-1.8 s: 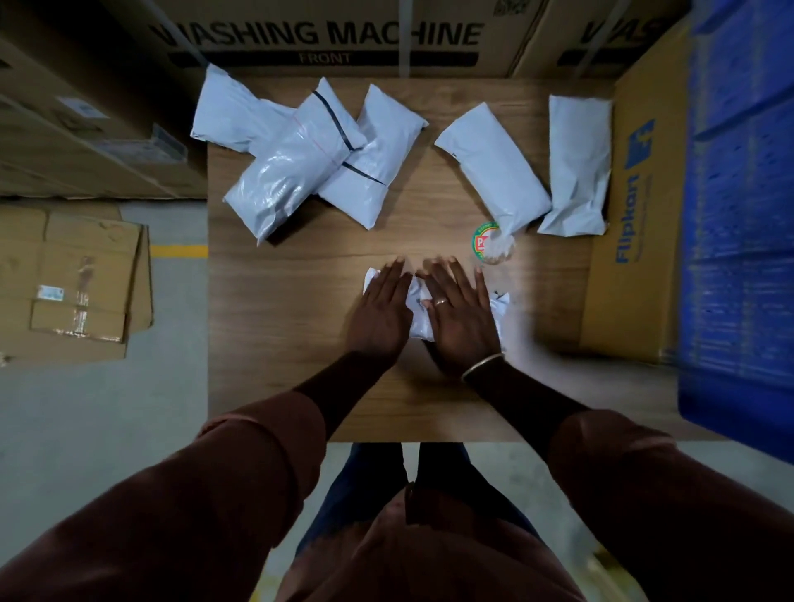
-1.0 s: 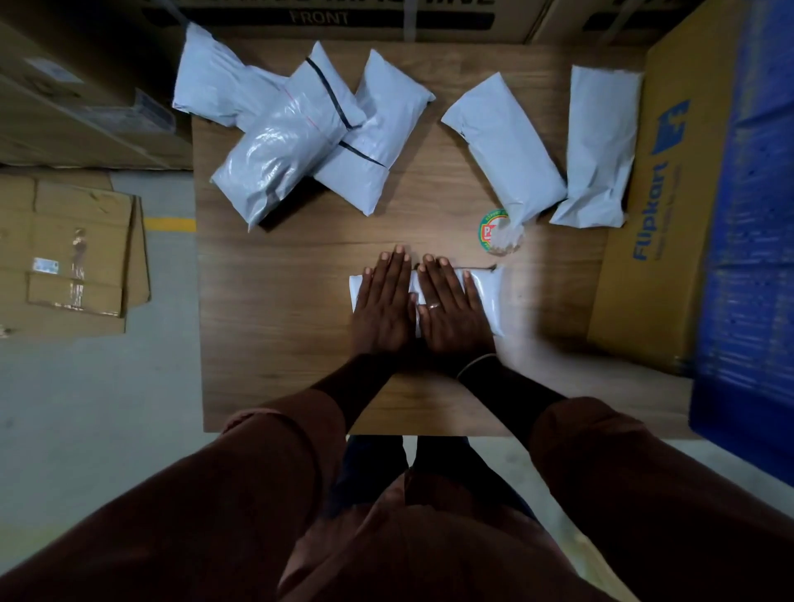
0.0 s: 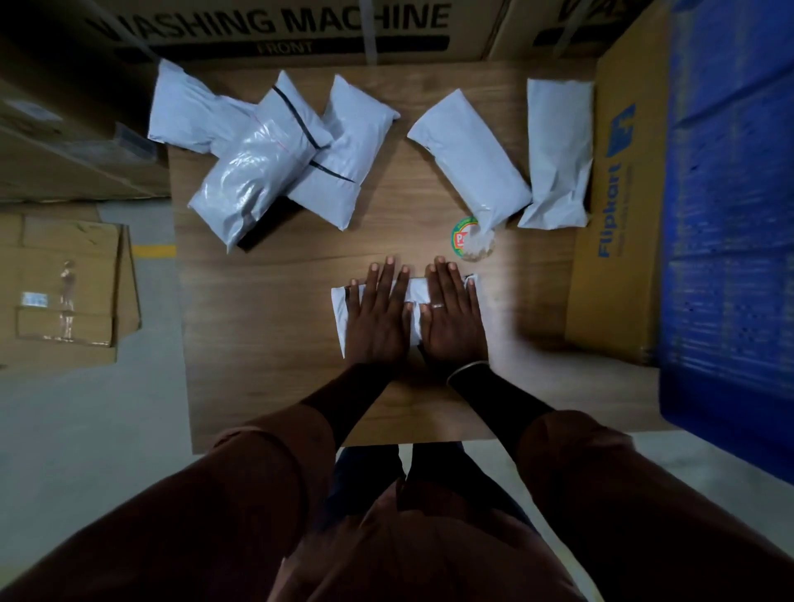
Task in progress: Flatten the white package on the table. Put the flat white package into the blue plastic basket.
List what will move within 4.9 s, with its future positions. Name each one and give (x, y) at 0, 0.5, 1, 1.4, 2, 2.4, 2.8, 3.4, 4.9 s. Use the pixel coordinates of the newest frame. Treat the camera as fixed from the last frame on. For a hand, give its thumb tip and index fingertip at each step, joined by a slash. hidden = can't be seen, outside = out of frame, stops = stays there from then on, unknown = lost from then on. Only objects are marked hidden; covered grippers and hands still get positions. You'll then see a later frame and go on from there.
white plastic mailer package: (409, 313) (406, 314) (415, 313) (403, 292) outside hidden hidden outside outside
left hand: (404, 303)/(398, 269) (404, 302)/(399, 268) (387, 310)/(387, 277) (359, 287)/(374, 278) outside unknown
right hand: (426, 306)/(437, 270) (426, 303)/(436, 270) (445, 310)/(436, 279) (448, 279)/(439, 275) outside unknown

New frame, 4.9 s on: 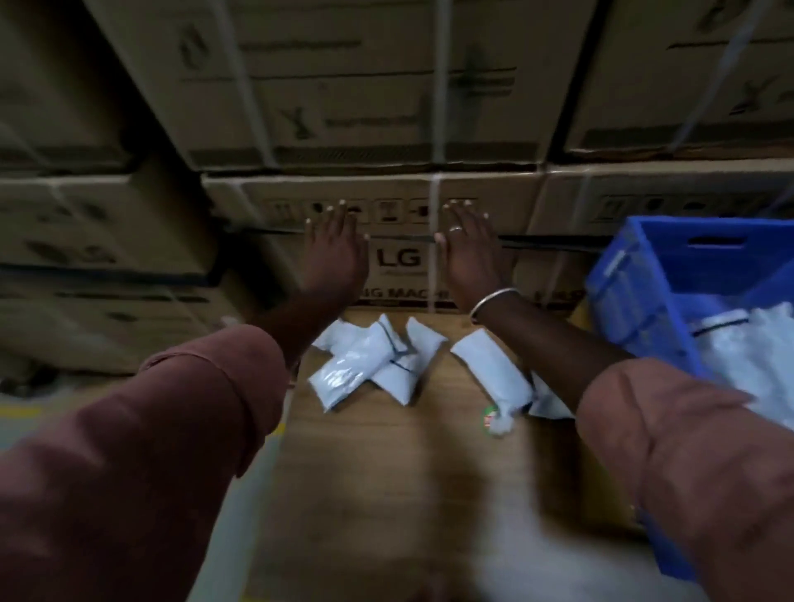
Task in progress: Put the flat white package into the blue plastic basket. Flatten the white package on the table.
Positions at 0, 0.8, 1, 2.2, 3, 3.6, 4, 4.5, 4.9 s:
glossy white package with black stripe: (356, 362) (356, 353) (370, 373) (438, 470) stops
white package with thin black stripe: (411, 360) (415, 343) (412, 354) (426, 389) stops
left hand: (363, 239)/(351, 217) (346, 399)/(336, 356) (352, 423)/(348, 376) (423, 472)/(419, 444) (423, 470)/(420, 443) (438, 469)/(433, 440) (438, 471)/(434, 440) (436, 469)/(432, 444) (414, 473)/(401, 446)
right hand: (443, 237)/(447, 215) (378, 356)/(390, 332) (393, 378)/(402, 352) (434, 472)/(436, 445) (433, 472)/(436, 446) (460, 466)/(463, 438) (460, 468)/(465, 438) (459, 468)/(460, 443) (465, 470)/(473, 439)

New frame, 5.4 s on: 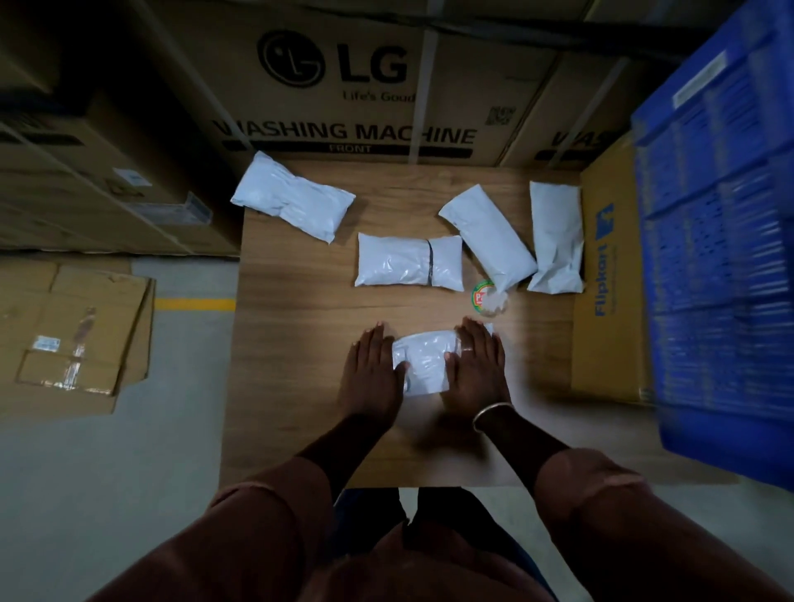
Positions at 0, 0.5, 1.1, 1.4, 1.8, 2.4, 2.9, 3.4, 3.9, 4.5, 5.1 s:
glossy white package with black stripe: (424, 362) (438, 316) (517, 69) (711, 30) outside outside outside outside outside outside outside
left hand: (402, 362)/(387, 337) (398, 308)/(400, 293) (430, 26)/(441, 23) outside outside outside (791, 190)/outside outside (760, 212)/outside outside (319, 4)/outside
right hand: (452, 356)/(461, 329) (477, 313)/(483, 303) (605, 58)/(612, 60) outside outside outside outside outside outside outside (438, 46)/(451, 1)

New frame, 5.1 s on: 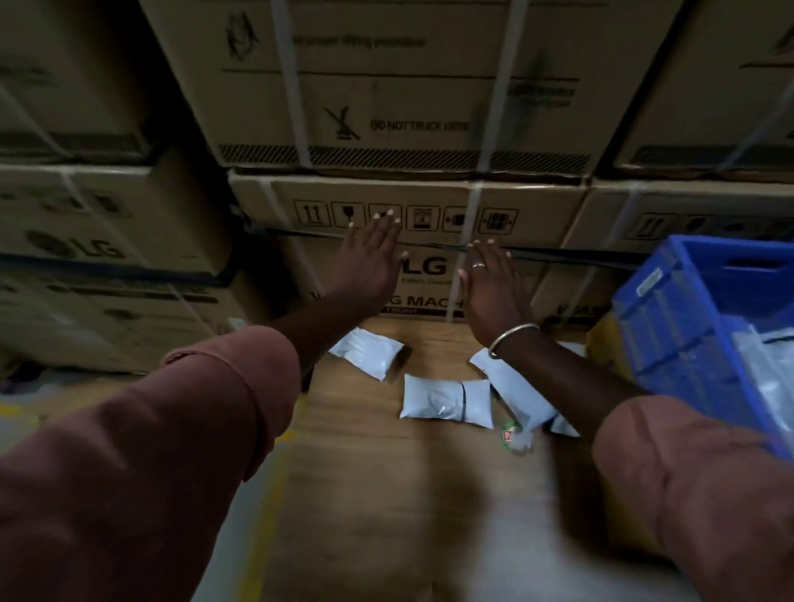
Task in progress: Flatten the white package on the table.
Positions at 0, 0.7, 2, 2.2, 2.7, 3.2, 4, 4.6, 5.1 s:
white package with thin black stripe: (447, 400) (446, 414) (449, 483) stops
left hand: (402, 252)/(393, 223) (433, 418)/(428, 395) (437, 458)/(429, 433) (438, 460)/(428, 433) (438, 461)/(427, 436) (439, 461)/(429, 436) (426, 469)/(417, 442) stops
right hand: (467, 271)/(473, 248) (455, 428)/(461, 402) (460, 462)/(470, 433) (461, 460)/(469, 433) (461, 460)/(469, 436) (462, 461)/(469, 434) (437, 467)/(442, 441) (434, 469)/(438, 440) (443, 463)/(446, 436)

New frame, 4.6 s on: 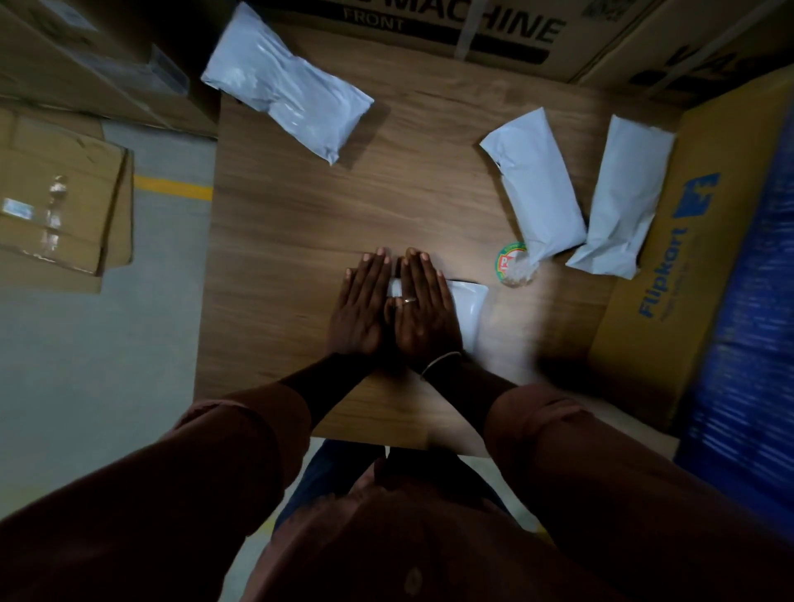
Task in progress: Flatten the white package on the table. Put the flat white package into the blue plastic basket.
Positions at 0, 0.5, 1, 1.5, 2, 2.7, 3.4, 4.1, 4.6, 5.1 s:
white package with thin black stripe: (416, 313) (418, 313) (428, 313) (428, 311) (426, 316) (423, 312) (419, 312) (447, 278) outside outside
left hand: (385, 298)/(382, 262) (387, 296)/(382, 263) (424, 308)/(422, 273) (423, 306)/(421, 270) (408, 300)/(402, 267) (406, 292)/(401, 256) (408, 297)/(408, 262) (411, 286)/(420, 254) outside unknown
right hand: (399, 299)/(410, 262) (411, 296)/(421, 262) (443, 314)/(464, 285) (441, 311)/(458, 282) (447, 313)/(462, 279) (437, 292)/(457, 259) (436, 297)/(447, 262) (493, 289)/(493, 259) outside outside

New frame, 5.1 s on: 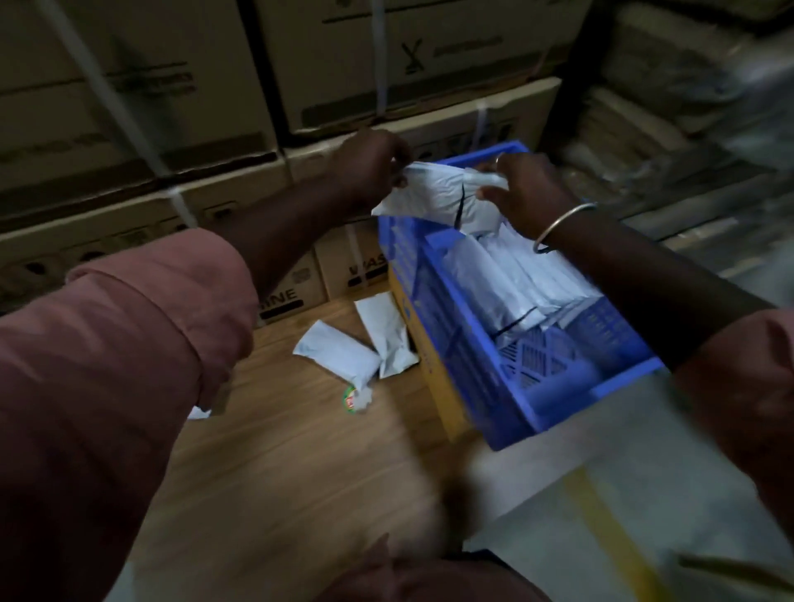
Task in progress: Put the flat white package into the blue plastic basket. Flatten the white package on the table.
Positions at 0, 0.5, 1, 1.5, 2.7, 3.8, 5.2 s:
white package with thin black stripe: (440, 196) (496, 283) (487, 292) (497, 277) (486, 288) hidden hidden
crinkled white plastic package: (200, 412) (200, 412) (200, 412) (200, 412) (200, 412) (200, 412) (307, 463)
left hand: (399, 186)/(404, 168) (468, 249)/(494, 237) unknown
right hand: (477, 197)/(478, 179) (508, 285)/(520, 274) (511, 296)/(520, 283) (521, 288)/(526, 275) (501, 300)/(536, 279) (162, 293)/(162, 273) (328, 472)/(325, 429)

